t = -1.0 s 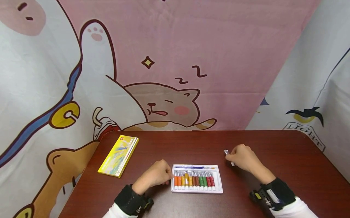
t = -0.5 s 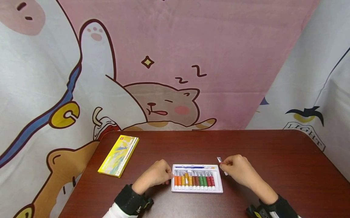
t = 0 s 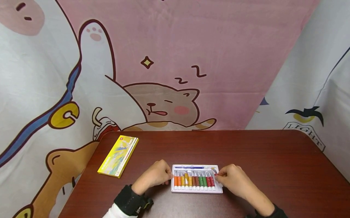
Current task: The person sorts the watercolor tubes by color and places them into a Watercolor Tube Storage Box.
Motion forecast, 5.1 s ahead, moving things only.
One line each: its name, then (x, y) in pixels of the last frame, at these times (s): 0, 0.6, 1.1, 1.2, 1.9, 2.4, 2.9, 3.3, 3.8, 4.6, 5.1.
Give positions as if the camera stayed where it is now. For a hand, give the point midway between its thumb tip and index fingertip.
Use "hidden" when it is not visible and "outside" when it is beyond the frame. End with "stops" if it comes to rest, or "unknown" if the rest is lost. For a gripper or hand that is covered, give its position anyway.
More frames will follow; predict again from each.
left hand: (171, 181) (171, 181) (171, 181) (171, 181) (170, 181) (170, 180) (171, 181) (166, 160) (140, 141) (116, 163) (115, 165)

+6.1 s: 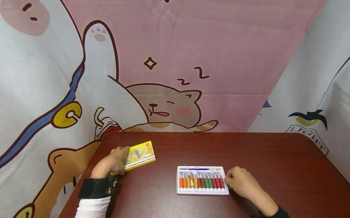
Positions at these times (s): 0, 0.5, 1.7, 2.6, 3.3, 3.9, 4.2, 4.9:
red watercolor tube: (221, 182) (224, 181) (235, 175) (235, 175) (234, 174) stops
white tray of watercolor tubes: (202, 180) (204, 180) (216, 172) (216, 172) (214, 171) stops
yellow watercolor box sleeve: (131, 157) (134, 157) (144, 158) (161, 164) (167, 167) stops
left hand: (124, 162) (125, 155) (124, 159) (141, 162) (148, 167) stops
right hand: (229, 184) (231, 182) (241, 176) (240, 176) (239, 175) stops

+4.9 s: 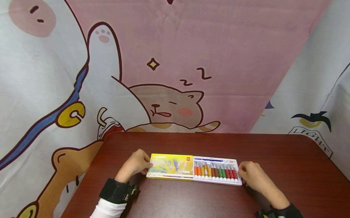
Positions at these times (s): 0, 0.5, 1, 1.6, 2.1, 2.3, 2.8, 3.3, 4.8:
red watercolor tube: (235, 174) (233, 174) (231, 174) (230, 175) (229, 175) (228, 175) (227, 176) (225, 177) hidden
white tray of watercolor tubes: (216, 171) (214, 171) (213, 171) (211, 172) (210, 172) (210, 173) (208, 173) (207, 174) hidden
yellow watercolor box sleeve: (171, 167) (174, 168) (178, 169) (182, 170) (184, 170) (185, 171) (187, 172) (189, 173) hidden
left hand: (151, 167) (154, 168) (157, 170) (160, 169) (162, 170) (163, 170) (164, 171) (167, 172) unknown
right hand: (240, 175) (238, 175) (237, 174) (235, 175) (234, 175) (234, 175) (232, 176) (230, 177) unknown

